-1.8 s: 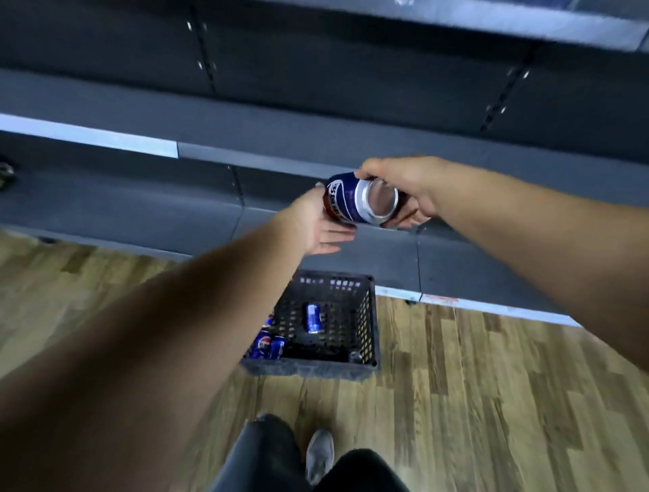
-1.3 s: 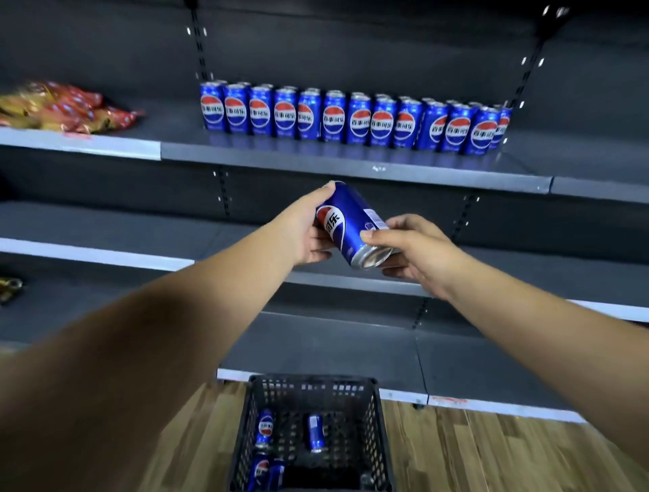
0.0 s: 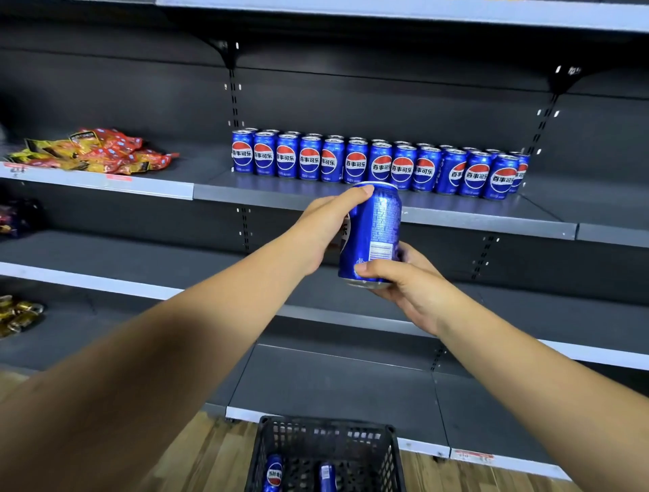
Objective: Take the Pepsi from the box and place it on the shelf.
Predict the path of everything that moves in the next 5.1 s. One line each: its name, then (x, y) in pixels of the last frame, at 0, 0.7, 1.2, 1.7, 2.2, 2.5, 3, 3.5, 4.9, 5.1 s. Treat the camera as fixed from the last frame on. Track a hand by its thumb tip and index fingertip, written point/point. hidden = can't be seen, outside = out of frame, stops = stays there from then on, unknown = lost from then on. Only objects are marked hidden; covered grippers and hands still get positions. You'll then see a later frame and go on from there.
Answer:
blue Pepsi can: (370, 233) (359, 227) (388, 234) (394, 233) (421, 238) (440, 241) (430, 250) (401, 198) (556, 185) (562, 184)
left hand: (379, 188)/(375, 207) (372, 180)/(371, 196) (398, 186)/(383, 200) (392, 187)/(382, 202) (423, 186)/(401, 202) (433, 193)/(410, 206) (416, 213)/(424, 219) (388, 160)/(406, 178) (510, 190)/(517, 195) (510, 189)/(518, 193)
right hand: (356, 275)/(355, 244) (352, 266)/(351, 240) (365, 269)/(366, 242) (379, 258)/(378, 242) (382, 269)/(396, 238) (393, 278)/(424, 235) (396, 292)/(390, 265) (378, 234)/(388, 215) (531, 210)/(541, 192) (534, 204)/(547, 191)

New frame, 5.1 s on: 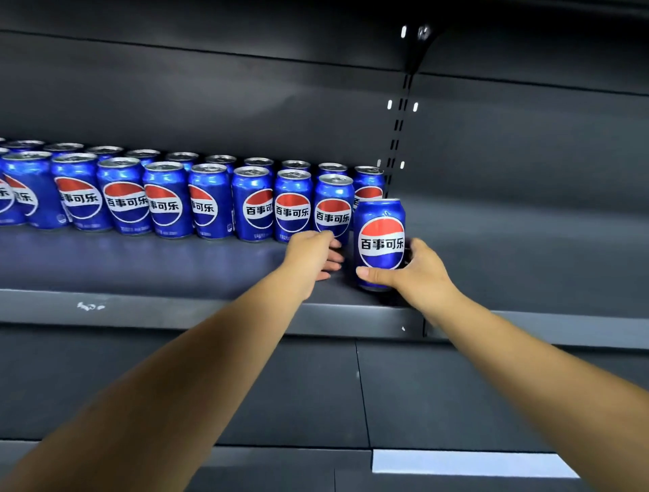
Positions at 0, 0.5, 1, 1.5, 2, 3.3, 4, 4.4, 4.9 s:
blue Pepsi can: (380, 243) (377, 218) (374, 210) (373, 211) (373, 210) (366, 214) stops
left hand: (331, 237)/(340, 246) (336, 230)/(341, 235) (332, 230)/(337, 236) (331, 230)/(337, 235) (327, 238)/(337, 239) outside/(6, 327) outside outside outside
right hand: (355, 271)/(384, 243) (352, 237)/(378, 229) (350, 234)/(388, 218) (361, 238)/(387, 217) (361, 237)/(398, 213) outside outside outside outside

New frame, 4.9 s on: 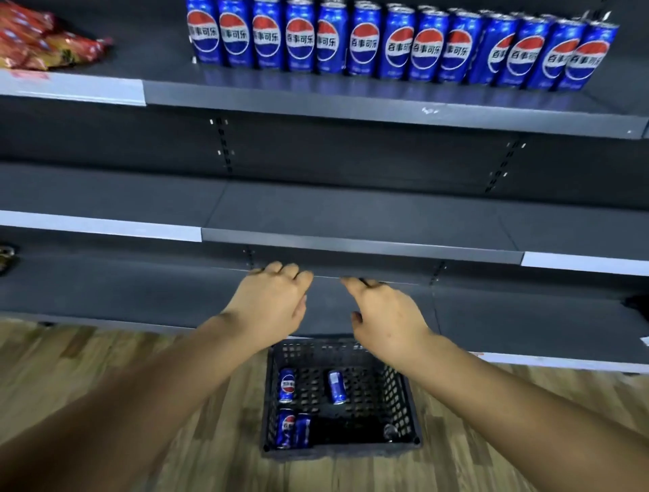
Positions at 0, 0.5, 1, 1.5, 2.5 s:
left hand: (295, 310)/(296, 290) (286, 313)/(292, 296) (294, 330)/(295, 319) (292, 330)/(294, 322) (293, 377)/(293, 370)
right hand: (355, 307)/(340, 270) (334, 333)/(323, 304) (330, 328)/(321, 310) (321, 334)/(313, 321) (311, 390)/(305, 375)

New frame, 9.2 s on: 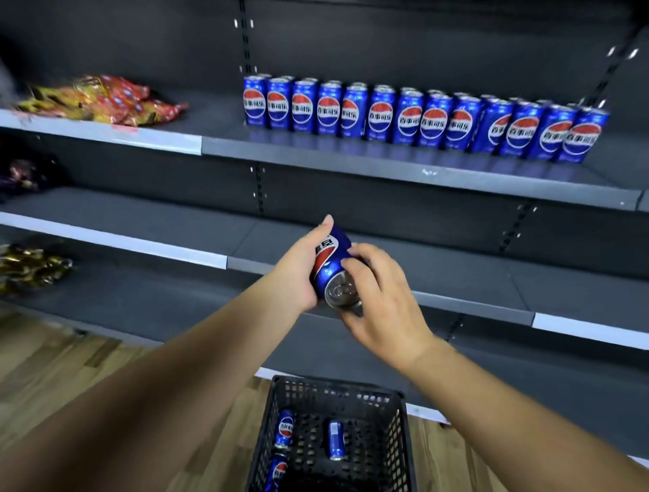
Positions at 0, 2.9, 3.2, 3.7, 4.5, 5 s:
blue Pepsi can: (334, 267) (308, 197) (298, 193) (276, 178) (291, 169) (296, 162)
left hand: (340, 218)/(350, 250) (316, 321)/(387, 244) (337, 230)/(313, 125) (334, 252)/(270, 161) (317, 247)/(295, 143) (347, 222)/(296, 167)
right hand: (341, 307)/(343, 258) (285, 144)/(275, 174) (272, 150)/(306, 106) (243, 126)/(292, 58) (276, 121)/(263, 112) (262, 113)/(277, 102)

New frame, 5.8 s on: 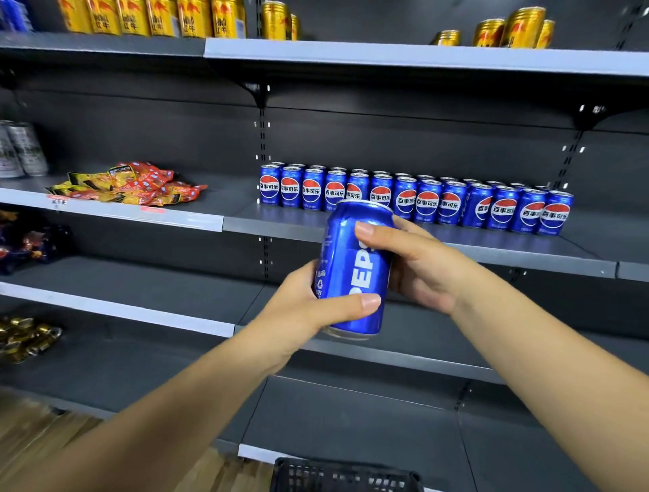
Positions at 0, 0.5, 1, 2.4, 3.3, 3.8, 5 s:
blue Pepsi can: (355, 269) (360, 267) (367, 251) (358, 228) (269, 191) stops
left hand: (375, 311)/(369, 270) (382, 305)/(380, 273) (410, 305)/(360, 250) (302, 281)/(291, 252) (245, 208)/(247, 200) (262, 213)/(254, 190) (258, 207)/(256, 199)
right hand: (353, 232)/(338, 223) (351, 252)/(339, 235) (336, 233)/(356, 205) (333, 246)/(351, 223) (250, 202)/(270, 190) (246, 206)/(266, 196) (269, 206)/(275, 194)

